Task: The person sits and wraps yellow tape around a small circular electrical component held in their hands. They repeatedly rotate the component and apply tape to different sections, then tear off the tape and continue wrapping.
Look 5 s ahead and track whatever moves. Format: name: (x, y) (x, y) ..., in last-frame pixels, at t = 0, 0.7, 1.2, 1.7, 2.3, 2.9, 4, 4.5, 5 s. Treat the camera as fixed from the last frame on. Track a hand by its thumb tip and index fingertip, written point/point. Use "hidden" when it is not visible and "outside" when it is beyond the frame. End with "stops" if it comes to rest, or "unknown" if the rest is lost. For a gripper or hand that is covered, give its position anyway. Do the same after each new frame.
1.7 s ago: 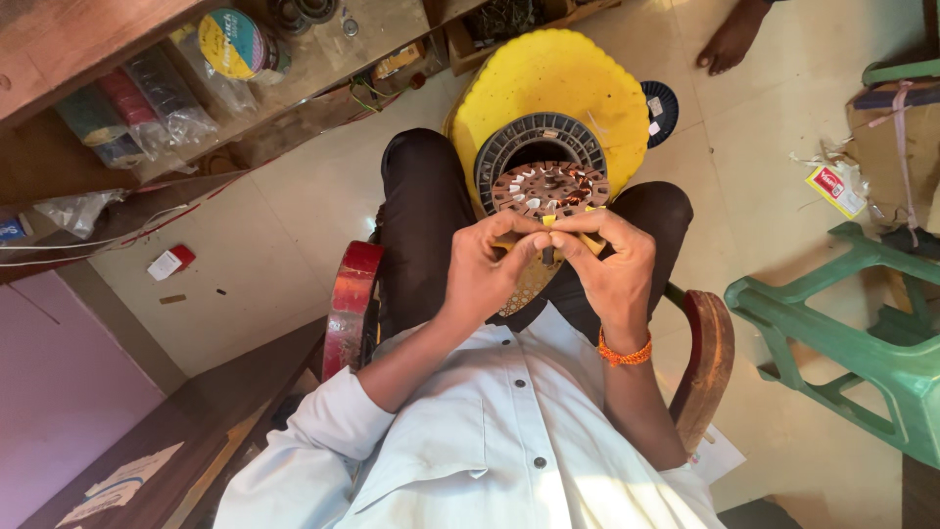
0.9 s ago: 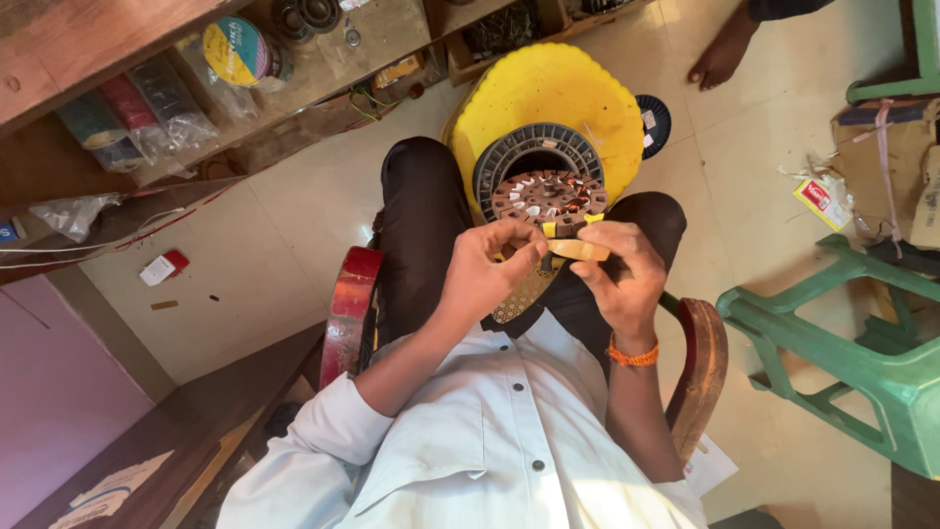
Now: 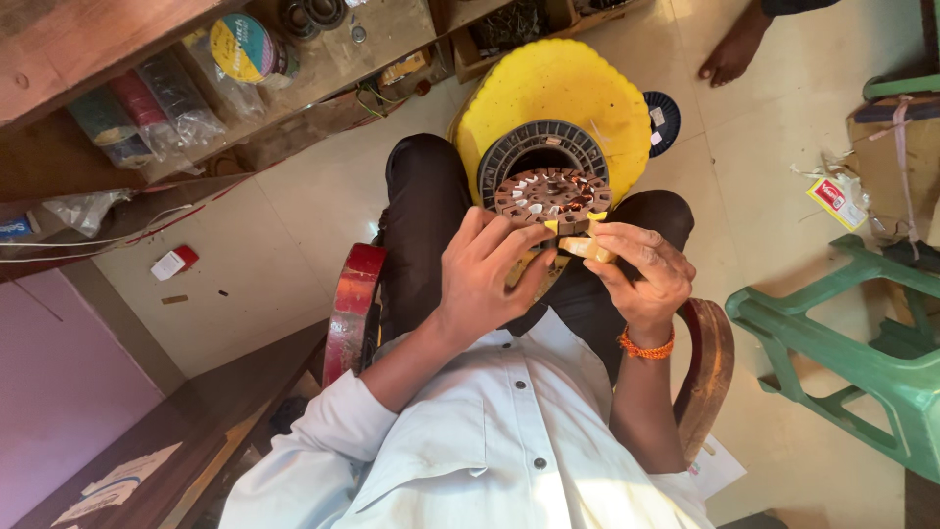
round slotted motor stator: (552, 197) (554, 200) (553, 203) (551, 204) (549, 210) (542, 219) (549, 221) (555, 217) (557, 213)
tan tape loop: (585, 248) (572, 253) (564, 249) (564, 249) (562, 248) (565, 263) (569, 257) (578, 252) (570, 247)
left hand: (547, 252)/(544, 231) (542, 276)/(554, 260) (552, 256)/(555, 212) (543, 254)/(551, 211) (545, 251)/(550, 216) (531, 269)/(550, 224) (549, 258)/(554, 230) (546, 248)/(553, 226) (553, 253)/(559, 215)
right hand: (582, 254)/(607, 233) (575, 260)/(587, 243) (563, 259)/(569, 246) (567, 256)/(574, 241) (554, 263)/(557, 248) (562, 269)/(564, 253) (561, 260)/(559, 243) (589, 266)/(602, 243) (565, 255)/(570, 244)

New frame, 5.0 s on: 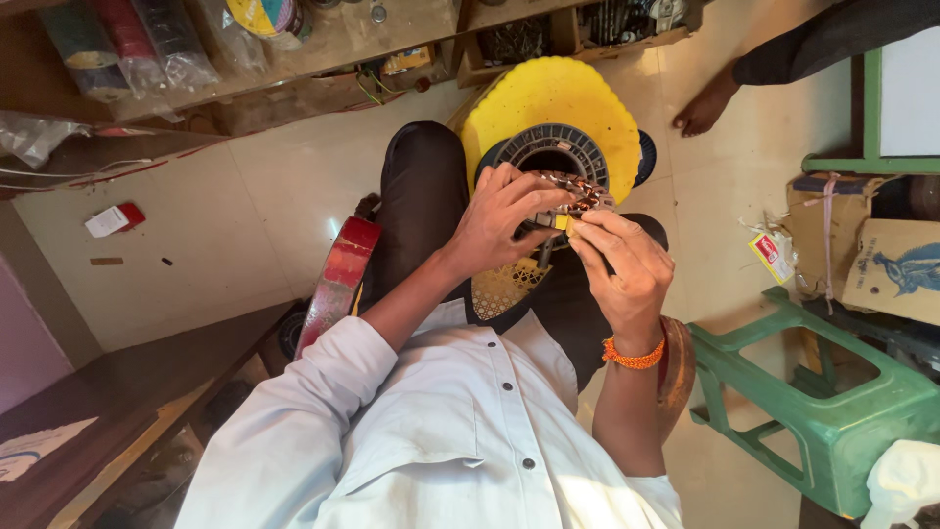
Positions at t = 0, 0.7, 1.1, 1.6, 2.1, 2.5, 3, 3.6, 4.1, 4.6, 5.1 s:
round slotted motor stator: (566, 195) (566, 203) (565, 219) (552, 232) (549, 239) (544, 255) (544, 238) (563, 202) (573, 178) (580, 129) (588, 120)
tan tape loop: (579, 226) (579, 237) (570, 251) (555, 261) (559, 266) (569, 284) (571, 263) (596, 234) (605, 212) (611, 169) (610, 169)
thin wire-winding needle: (608, 239) (594, 255) (578, 271) (558, 290) (538, 310) (537, 327) (573, 292) (616, 176) (654, 140) (639, 120) (668, 139)
left hand: (553, 237)/(570, 196) (541, 233)/(563, 211) (537, 247)/(564, 226) (528, 262)/(548, 242) (532, 270)/(547, 249) (525, 306)/(533, 297) (548, 299)/(548, 296) (566, 243)/(571, 247) (576, 210)/(574, 217) (539, 192)/(544, 149) (565, 159)/(590, 115)
right hand: (573, 234)/(581, 221) (602, 261)/(598, 256) (556, 270)/(572, 255) (542, 285)/(549, 277) (546, 317)/(545, 298) (540, 331)/(538, 316) (574, 293)/(577, 289) (606, 179)/(605, 169) (642, 139)/(639, 130) (631, 121)/(634, 110) (665, 138)/(670, 126)

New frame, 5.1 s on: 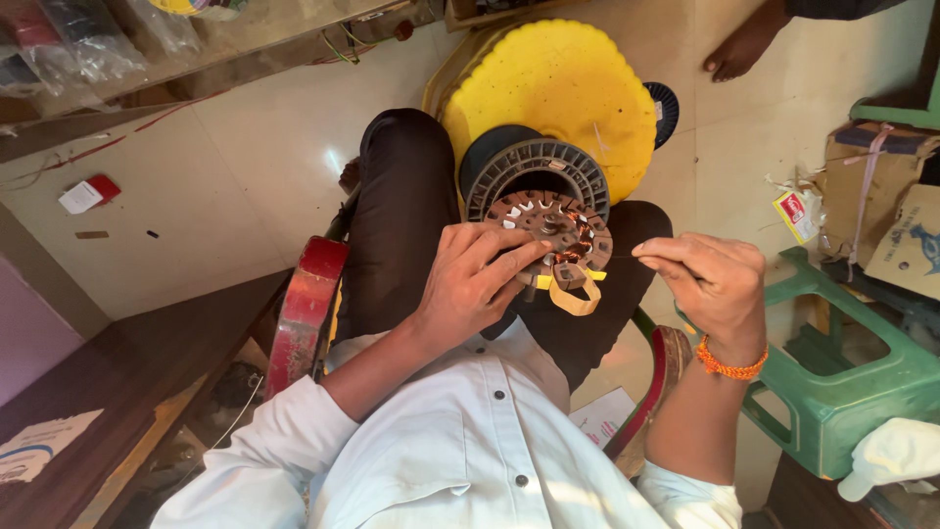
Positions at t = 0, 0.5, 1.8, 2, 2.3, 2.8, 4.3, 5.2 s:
round slotted motor stator: (551, 235) (553, 246) (490, 343) (499, 334) (510, 319) (520, 306) (530, 318) (508, 324)
tan tape loop: (574, 292) (568, 302) (527, 368) (536, 361) (547, 346) (554, 332) (543, 348) (538, 348)
thin wire-winding needle: (646, 257) (640, 295) (521, 463) (541, 436) (557, 349) (621, 322) (584, 410) (536, 453)
left hand: (525, 273)/(550, 242) (525, 283)/(569, 271) (488, 401)/(491, 394) (496, 379)/(500, 371) (511, 361)/(519, 355) (523, 345)/(527, 335) (509, 342)/(539, 335) (514, 376)/(515, 370)
right hand: (642, 253)/(649, 243) (637, 289)/(645, 282) (523, 455)/(517, 454) (536, 429)/(531, 428) (546, 347)/(542, 335) (614, 324)/(615, 314) (574, 400)/(571, 392) (528, 445)/(527, 444)

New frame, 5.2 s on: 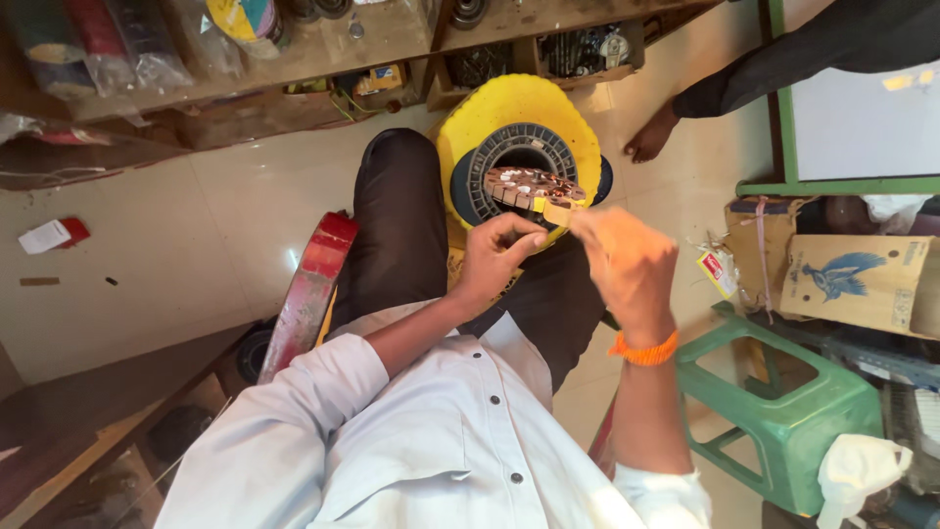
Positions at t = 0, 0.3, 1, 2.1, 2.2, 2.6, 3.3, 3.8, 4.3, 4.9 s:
round slotted motor stator: (533, 191) (538, 186) (570, 159) (543, 186) (540, 189) (537, 189) (564, 170) (563, 180) (541, 189) (539, 193)
tan tape loop: (560, 213) (567, 211) (584, 191) (567, 209) (564, 212) (565, 211) (574, 196) (571, 204) (567, 211) (565, 212)
thin wire-winding needle: (585, 228) (586, 165) (634, 193) hidden hidden (589, 154) (639, 201) (555, 237) (572, 200) (594, 152)
left hand: (541, 240)/(540, 238) (540, 218)/(541, 220) (555, 205)/(585, 162) (540, 249)/(547, 239) (541, 241)/(543, 230) (534, 219)/(524, 232) (544, 206)/(578, 146) (537, 213)/(571, 158) (540, 250)/(540, 240) (551, 221)/(551, 222)
right hand: (576, 224)/(576, 219) (576, 163)/(572, 157) (622, 194)/(619, 191) (572, 266)/(570, 257) (594, 237)/(590, 233) (582, 150)/(578, 142) (630, 198)/(627, 195) (557, 237)/(551, 225) (578, 262)/(572, 258) (586, 151)/(583, 146)

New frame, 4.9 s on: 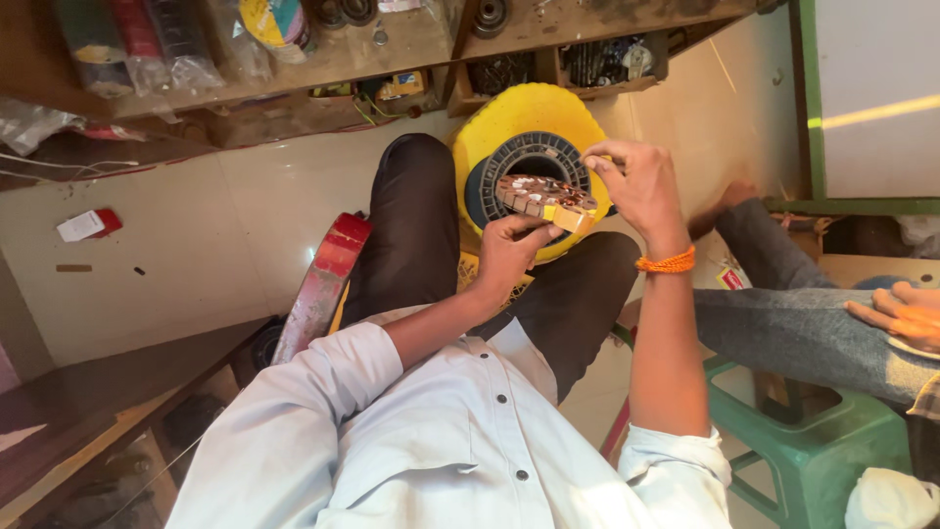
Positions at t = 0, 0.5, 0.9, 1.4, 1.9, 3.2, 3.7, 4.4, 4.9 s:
thin wire-winding needle: (602, 159) (617, 168) (664, 223) (548, 279) (568, 308) (633, 175) (658, 236) (555, 294) (582, 215)
left hand: (556, 227)/(557, 228) (554, 239)/(548, 236) (546, 223)/(580, 177) (540, 221)/(571, 187) (542, 280)/(542, 267) (550, 222)/(540, 224) (546, 230)/(580, 182) (525, 274)/(546, 260) (542, 247)/(539, 249)
right hand: (595, 158)/(592, 152) (608, 167)/(609, 164) (655, 224)/(652, 220) (547, 271)/(544, 260) (560, 300)/(560, 291) (623, 175)/(623, 167) (642, 233)/(644, 229) (547, 284)/(544, 272) (567, 213)/(572, 208)

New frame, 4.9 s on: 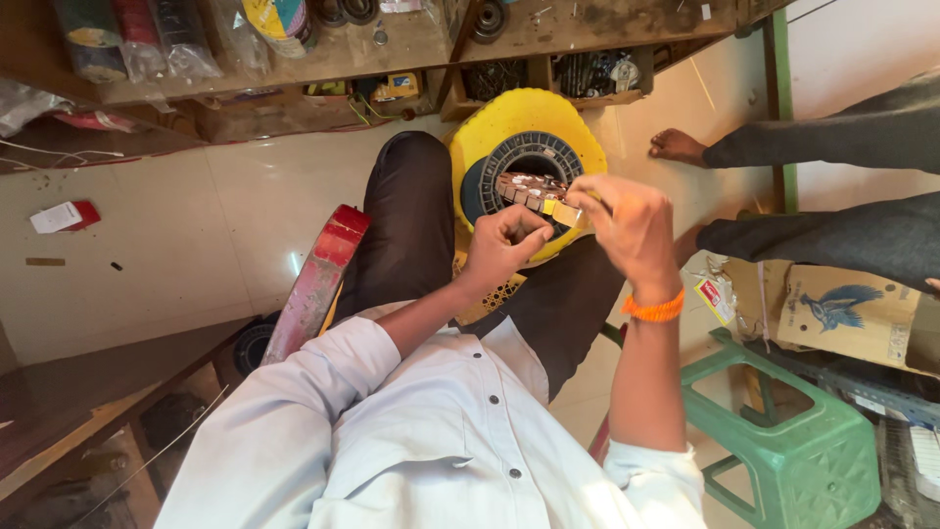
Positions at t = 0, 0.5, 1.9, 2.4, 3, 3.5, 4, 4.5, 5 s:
round slotted motor stator: (539, 193) (546, 192) (543, 195) (544, 194) (544, 193) (548, 189) (557, 183) (549, 188) (538, 193)
thin wire-winding needle: (590, 195) (589, 157) (565, 286) (618, 278) (594, 159) (660, 197) (610, 254) (554, 271) (592, 172)
left hand: (546, 232)/(543, 235) (548, 210)/(544, 218) (530, 263)/(553, 250) (538, 248)/(546, 241) (545, 221)/(550, 223) (551, 216)/(542, 219) (542, 210)/(573, 168) (527, 255)/(549, 243) (538, 232)/(539, 228)
right hand: (576, 193)/(581, 189) (578, 159)/(580, 154) (554, 278)/(557, 270) (602, 272)/(603, 267) (579, 156)/(581, 151) (645, 193)/(646, 188) (601, 250)/(597, 239) (545, 262)/(546, 255) (579, 167)/(586, 162)

